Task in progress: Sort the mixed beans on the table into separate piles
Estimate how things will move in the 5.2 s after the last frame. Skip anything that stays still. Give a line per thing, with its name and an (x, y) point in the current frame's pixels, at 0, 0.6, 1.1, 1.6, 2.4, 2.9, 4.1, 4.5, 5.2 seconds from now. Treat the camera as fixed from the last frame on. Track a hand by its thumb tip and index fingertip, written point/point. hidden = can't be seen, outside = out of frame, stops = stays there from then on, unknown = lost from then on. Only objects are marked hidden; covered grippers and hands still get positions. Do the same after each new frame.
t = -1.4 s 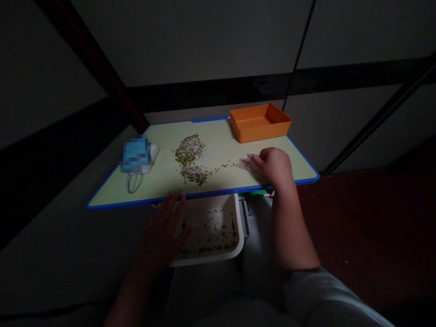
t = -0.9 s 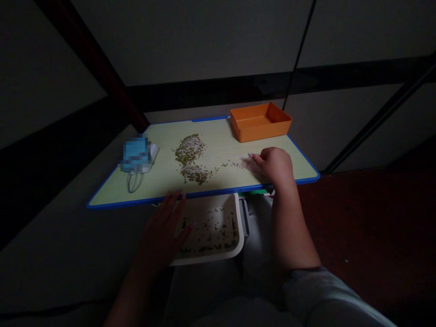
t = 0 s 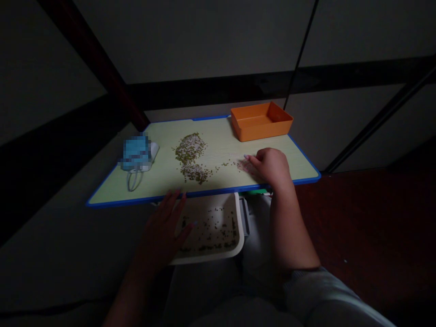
small cluster of green mung beans: (230, 164) (230, 164) (230, 164) (230, 164) (230, 164) (230, 164) (230, 164) (230, 164) (220, 175)
right hand: (248, 156)/(256, 165) (254, 155)/(262, 162) (259, 154)/(267, 162) (251, 155)/(259, 164) (246, 151)/(255, 159) (248, 153)/(257, 162) (244, 148)/(253, 153) (232, 149)/(240, 152) (222, 158)/(232, 165)

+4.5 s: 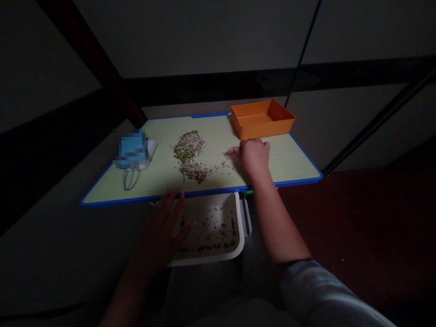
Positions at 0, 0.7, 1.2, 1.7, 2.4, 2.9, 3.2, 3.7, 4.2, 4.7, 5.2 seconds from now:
small cluster of green mung beans: (222, 166) (220, 175) (216, 178) stops
right hand: (233, 147)/(240, 151) (222, 157)/(233, 165) (247, 167)/(261, 176) (254, 155)/(262, 165) (248, 161)/(258, 171) (242, 167)/(256, 176) (242, 165)/(256, 175) (239, 168)/(252, 177) (235, 173)/(250, 180) (236, 168)/(249, 177) (239, 165)/(251, 176)

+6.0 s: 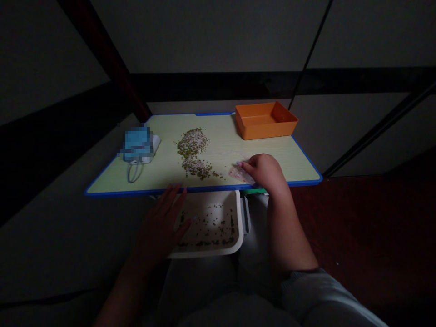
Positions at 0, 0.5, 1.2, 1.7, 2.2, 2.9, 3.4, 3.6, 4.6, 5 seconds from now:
right hand: (240, 163)/(249, 174) (248, 160)/(256, 171) (234, 164)/(243, 174) (249, 155)/(256, 163) (238, 149)/(247, 155) (225, 164)/(235, 168) (236, 168)/(247, 175) (235, 168)/(246, 175) (230, 171)/(244, 177) (230, 170)/(245, 177)

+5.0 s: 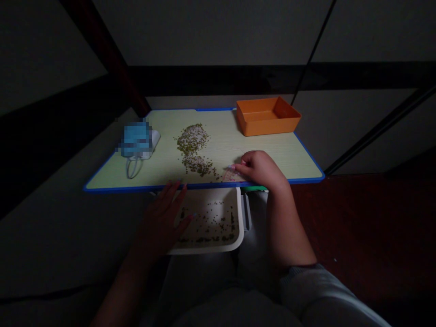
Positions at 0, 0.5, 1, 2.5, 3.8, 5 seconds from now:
right hand: (231, 167)/(246, 174) (230, 166)/(244, 173) (235, 161)/(245, 171) (231, 160)/(240, 167) (227, 165)/(236, 170) (224, 166)/(233, 170)

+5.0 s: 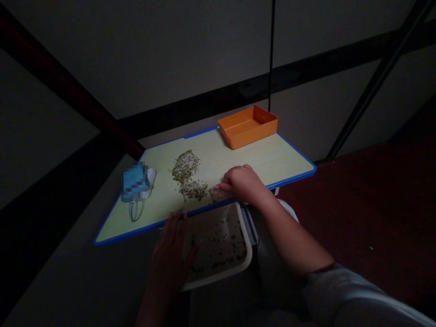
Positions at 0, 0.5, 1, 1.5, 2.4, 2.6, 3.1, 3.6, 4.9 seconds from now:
right hand: (217, 185)/(228, 187) (217, 186)/(228, 187) (208, 188)/(221, 190) (216, 181)/(227, 184) (215, 184)/(225, 184) (220, 180)/(229, 180) (219, 181)/(229, 184) (226, 173)/(234, 175) (206, 180)/(217, 178)

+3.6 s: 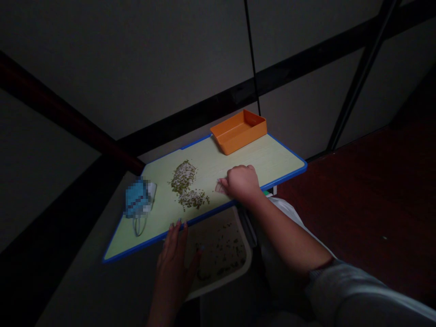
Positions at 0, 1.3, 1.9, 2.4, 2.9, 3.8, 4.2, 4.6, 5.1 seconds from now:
right hand: (221, 179)/(230, 180) (202, 188)/(213, 184) (207, 186)/(221, 188) (211, 195)/(222, 194) (208, 197)/(219, 197) (211, 192)/(225, 195) (219, 190)/(233, 194) (217, 191)/(230, 194) (215, 194)/(229, 195)

